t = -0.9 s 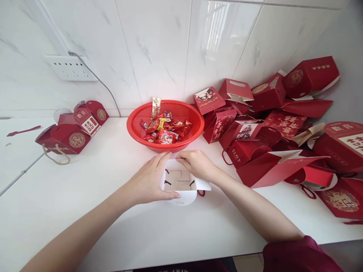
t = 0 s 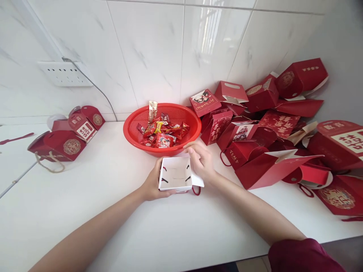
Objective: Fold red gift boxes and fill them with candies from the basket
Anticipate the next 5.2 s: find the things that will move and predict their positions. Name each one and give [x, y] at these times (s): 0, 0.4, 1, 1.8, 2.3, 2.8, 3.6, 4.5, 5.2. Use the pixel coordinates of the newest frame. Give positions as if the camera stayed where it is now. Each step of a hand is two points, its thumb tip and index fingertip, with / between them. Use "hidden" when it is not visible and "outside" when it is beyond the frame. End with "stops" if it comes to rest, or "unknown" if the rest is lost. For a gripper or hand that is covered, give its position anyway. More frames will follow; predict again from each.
red candy packet with gold lettering: hidden hidden hidden [170, 135] [175, 159] [173, 166] [169, 176] stops
left hand: [176, 193]/[170, 160] [172, 188]/[169, 158] [167, 188]/[164, 154] [172, 188]/[169, 157] [173, 190]/[164, 155] [173, 188]/[167, 155] [171, 189]/[167, 155] [172, 189]/[168, 156] [172, 191]/[165, 155]
right hand: [191, 147]/[185, 155] [167, 143]/[166, 147] [167, 144]/[164, 143] [171, 134]/[172, 137] [184, 150]/[185, 154] unknown

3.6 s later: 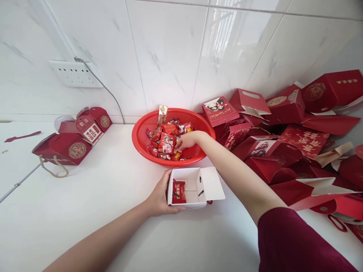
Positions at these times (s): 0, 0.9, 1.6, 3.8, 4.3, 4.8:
dark red and silver wrapped candy: hidden hidden hidden hidden [188, 148] [193, 192]
right hand: [182, 149]/[176, 150] [186, 151]/[182, 146] [191, 189]/[191, 193] [162, 159]/[161, 161] [191, 143]/[181, 141] [192, 189]/[189, 194]

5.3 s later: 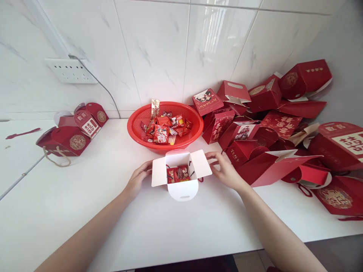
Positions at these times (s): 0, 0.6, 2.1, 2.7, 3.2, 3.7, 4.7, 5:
red gift box with double-happiness label: [181, 175] [184, 180] [67, 191] [51, 164] [47, 163] [51, 161] stops
red gift box with round gold emblem: [338, 197] [338, 197] [338, 197] [338, 197] [338, 197] [338, 197] [269, 174] [249, 167]
left hand: [152, 168]/[159, 159] [172, 176]/[174, 166] [67, 188]/[49, 178] [54, 155]/[37, 152] [58, 151]/[47, 143] [156, 167]/[165, 155] [181, 190]/[191, 175] [177, 183]/[185, 176]
right hand: [210, 167]/[206, 157] [200, 196]/[190, 177] [196, 177]/[193, 165] [191, 179]/[190, 170] [190, 181]/[187, 173] [302, 156]/[291, 148] unknown

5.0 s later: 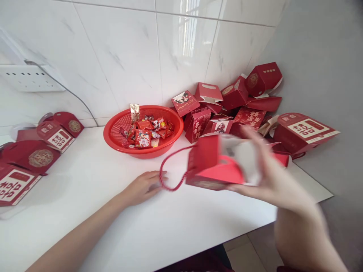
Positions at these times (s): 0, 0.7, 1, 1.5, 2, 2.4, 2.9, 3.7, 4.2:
red gift box with round gold emblem: [221, 162] [176, 176] [176, 178] [174, 178] [174, 178] [169, 178] [164, 178] [162, 174] [163, 175]
left hand: [161, 188]/[169, 180] [159, 172]/[172, 173] [152, 173]/[163, 170] [160, 182]/[161, 183] [172, 195]/[170, 166] [171, 202]/[154, 156] [165, 192]/[153, 156] [161, 189]/[151, 155] [160, 190]/[153, 157]
right hand: [237, 194]/[253, 138] [196, 170]/[185, 175] [197, 172]/[186, 173] [187, 175]/[181, 174] [177, 195]/[177, 155] [169, 198]/[178, 155] [166, 193]/[174, 157] [160, 127]/[157, 129] [161, 137]/[159, 130]

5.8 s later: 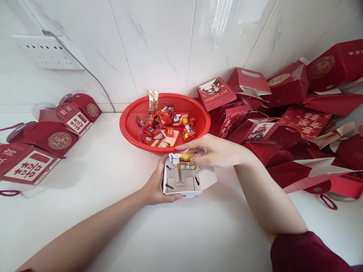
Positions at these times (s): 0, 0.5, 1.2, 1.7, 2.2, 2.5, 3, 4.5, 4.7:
yellow and white wrapped candy: [184, 161] [183, 166] [179, 189] [184, 189] stops
small orange-red wrapped candy: [170, 133] [170, 133] [170, 133] [170, 133] [170, 133] [170, 133] [171, 134] [177, 174] [177, 175]
right hand: [194, 160]/[174, 155] [192, 165]/[178, 166] [184, 185]/[184, 189] [190, 181]/[187, 187] [176, 125]/[172, 127] [170, 137]/[166, 137] [173, 136]/[171, 137] [196, 170]/[195, 179] unknown

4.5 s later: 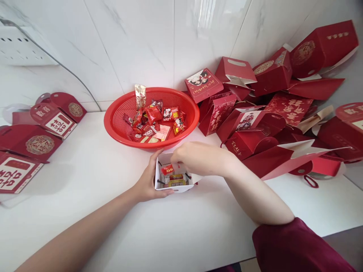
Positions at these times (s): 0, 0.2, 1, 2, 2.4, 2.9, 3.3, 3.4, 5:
red gift box with round gold emblem: [174, 175] [174, 175] [173, 173] [172, 175] [173, 176] [176, 184] [179, 186] [179, 185] outside
red candy packet with white circle: hidden hidden hidden [168, 146] [166, 175] [171, 180] [171, 180] [171, 180] hidden
left hand: [174, 193]/[164, 149] [174, 193]/[165, 149] [172, 195]/[163, 150] [172, 197]/[165, 151] [173, 195]/[166, 151] [143, 176]/[152, 154] [155, 183]/[162, 166] [158, 183]/[164, 168] outside

